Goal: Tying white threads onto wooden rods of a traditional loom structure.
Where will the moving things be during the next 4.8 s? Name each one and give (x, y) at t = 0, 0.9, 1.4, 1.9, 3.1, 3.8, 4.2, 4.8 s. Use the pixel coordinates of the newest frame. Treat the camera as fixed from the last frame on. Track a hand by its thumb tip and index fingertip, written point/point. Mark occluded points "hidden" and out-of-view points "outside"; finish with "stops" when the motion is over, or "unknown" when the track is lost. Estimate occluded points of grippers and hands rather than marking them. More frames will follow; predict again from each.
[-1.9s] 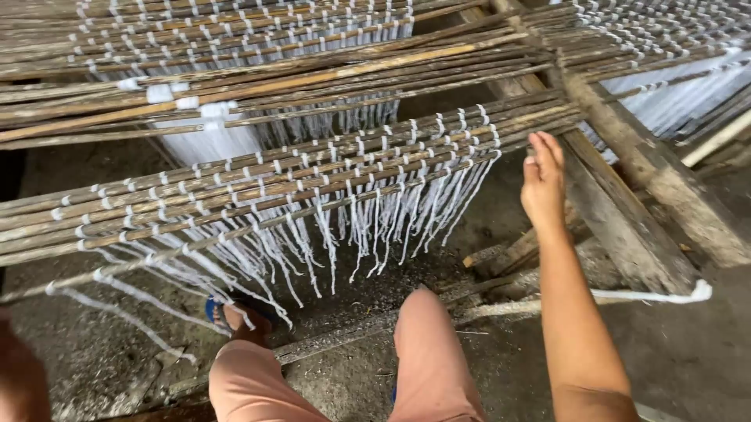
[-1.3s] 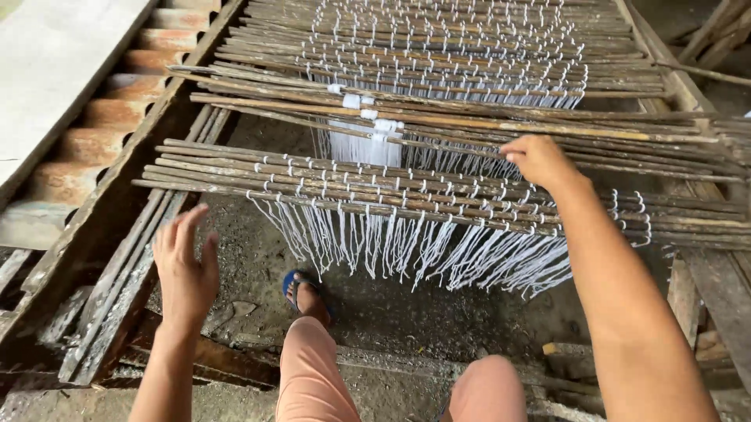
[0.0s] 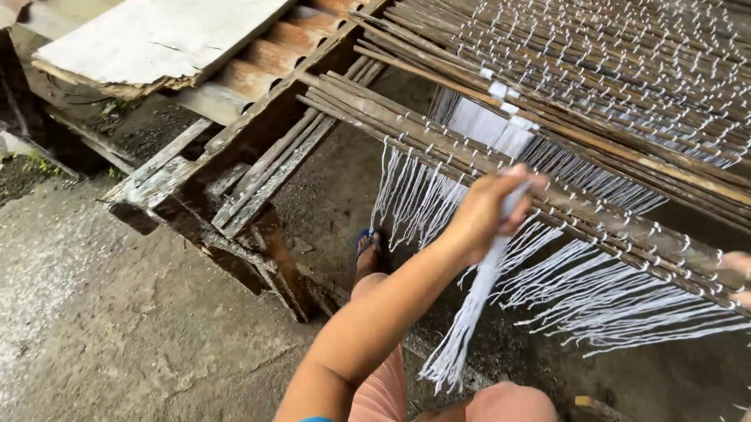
thin wooden rod: (528, 188) (528, 251) (520, 252) (506, 242) (504, 251) (505, 251) (506, 253) (524, 266)
bundle of white threads: (483, 281) (465, 250) (468, 250) (469, 250) (459, 251) (460, 248) (449, 242) (420, 230)
left hand: (521, 167)/(548, 182) (479, 222)/(495, 233) (474, 247)/(476, 248) (474, 246)/(478, 249) (460, 238)/(461, 244) (480, 251)/(476, 254) (462, 242)/(470, 246) (440, 237)/(445, 243)
right hand: (706, 311)/(693, 292) (618, 293)/(621, 288) (512, 276)/(505, 267) (516, 255)/(511, 253) (499, 253)/(500, 249) (477, 251)/(479, 250) (513, 259)/(509, 251) (674, 333)/(656, 341)

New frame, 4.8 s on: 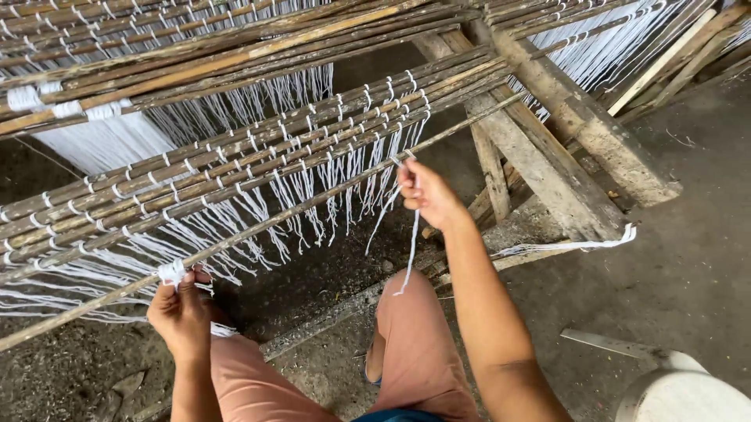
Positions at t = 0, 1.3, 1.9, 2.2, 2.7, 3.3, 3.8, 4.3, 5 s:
thin wooden rod: (282, 217) (238, 232) (240, 232) (240, 234) (238, 242) (277, 229) (281, 231) (243, 238) (239, 236)
bundle of white threads: (176, 279) (200, 269) (200, 268) (199, 269) (189, 277) (169, 292) (166, 298) (185, 279) (183, 276)
left hand: (188, 275)/(200, 274) (200, 272)/(208, 266) (207, 272)/(205, 273) (199, 270)/(202, 271) (194, 271)/(212, 278) (183, 288)/(194, 307) (185, 288)/(198, 288) (186, 286)/(193, 282) (184, 286)/(194, 277)
right hand: (405, 161)/(401, 179) (207, 265)/(207, 257) (239, 238)/(240, 242) (263, 230)/(254, 237) (225, 277)/(213, 264) (374, 183)/(371, 196) (386, 198)/(370, 219) (284, 324)/(290, 328) (215, 260)/(209, 258)

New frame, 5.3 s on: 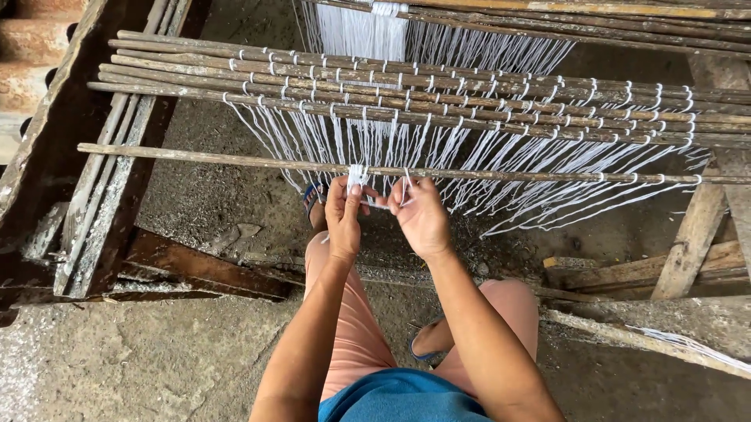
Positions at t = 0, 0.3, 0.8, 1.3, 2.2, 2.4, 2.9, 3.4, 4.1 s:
thin wooden rod: (413, 172) (415, 175) (415, 176) (413, 180) (437, 183) (434, 184) (435, 183) (411, 177) (412, 175)
bundle of white threads: (357, 179) (356, 182) (356, 181) (355, 184) (340, 187) (340, 187) (342, 186) (349, 182) (351, 188)
right hand: (408, 188)/(402, 179) (360, 188)/(363, 181) (387, 179)/(387, 177) (393, 180)/(380, 182) (530, 184)/(517, 192) (537, 186)/(516, 198) (512, 204)/(483, 217) (388, 266)/(391, 276) (394, 188)/(394, 168)

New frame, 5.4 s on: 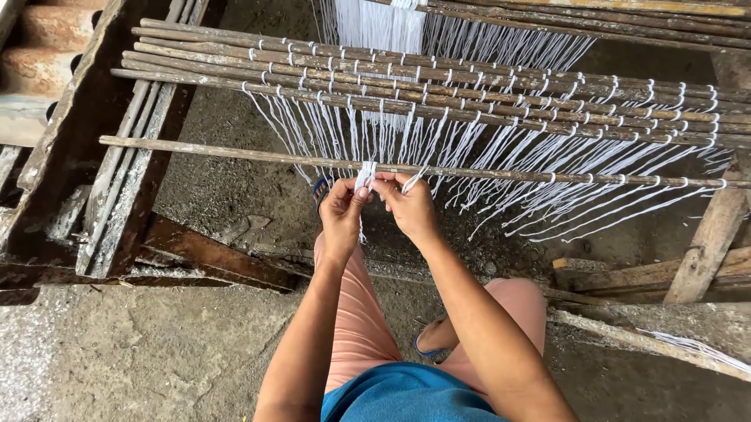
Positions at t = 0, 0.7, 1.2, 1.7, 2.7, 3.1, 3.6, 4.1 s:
thin wooden rod: (428, 170) (427, 169) (433, 172) (436, 178) (424, 170) (422, 171) (418, 169) (409, 169)
bundle of white threads: (365, 178) (362, 174) (340, 171) (337, 175) (356, 173) (353, 178) (350, 176) (339, 169)
left hand: (365, 188)/(368, 184) (362, 176)/(365, 176) (349, 170)/(350, 180) (348, 174)/(351, 181) (354, 181)/(359, 183) (344, 189)/(348, 184) (348, 185)/(350, 186) (330, 172)/(332, 176)
right hand: (374, 185)/(376, 179) (377, 179)/(378, 179) (450, 178)/(434, 181) (487, 182)/(469, 187) (455, 237)/(463, 241) (393, 240)/(390, 247) (353, 185)/(355, 179) (402, 171)/(404, 166)

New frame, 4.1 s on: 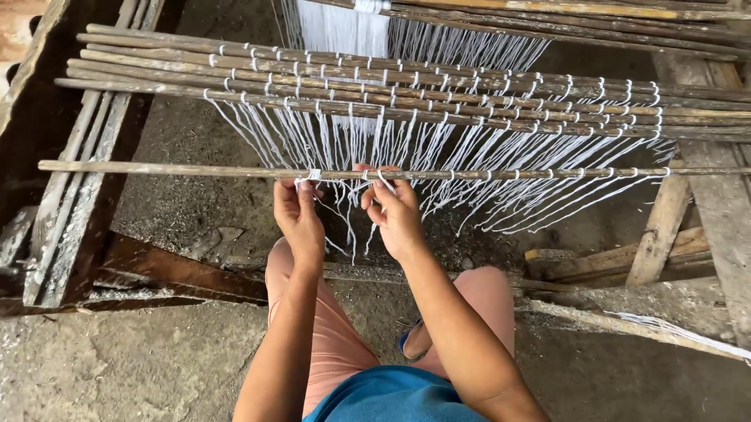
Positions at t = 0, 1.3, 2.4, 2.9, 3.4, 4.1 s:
bundle of white threads: (311, 178) (316, 186) (315, 187) (319, 187) (308, 184) (288, 188)
left hand: (301, 182)/(304, 186) (314, 188)/(320, 192) (317, 190)/(321, 192) (312, 197)/(317, 196) (302, 181)/(311, 184) (288, 197)/(294, 196)
right hand: (374, 177)/(377, 172) (361, 201)/(351, 178) (384, 241)/(381, 258) (343, 233)/(340, 237) (323, 183)/(322, 182) (301, 193)/(300, 183)

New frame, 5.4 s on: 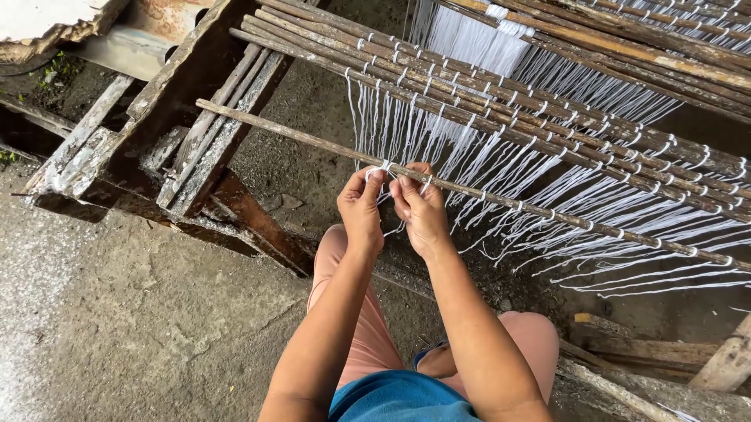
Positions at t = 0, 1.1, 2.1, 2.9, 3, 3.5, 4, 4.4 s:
bundle of white threads: (378, 172) (363, 170) (361, 172) (333, 164) (334, 163) (334, 160) (324, 157) (335, 160)
left hand: (380, 169)/(380, 165) (368, 169)/(372, 168) (355, 182)/(358, 185) (328, 176)/(338, 173) (328, 169)/(339, 167) (335, 160)/(347, 161) (320, 154)/(334, 155) (337, 158)/(349, 161)
right hand: (401, 175)/(405, 174) (427, 201)/(400, 214) (362, 180)/(364, 176) (340, 168)/(344, 166) (354, 162)/(354, 159) (399, 160)/(360, 174) (400, 161)/(362, 183) (362, 164)/(351, 183)

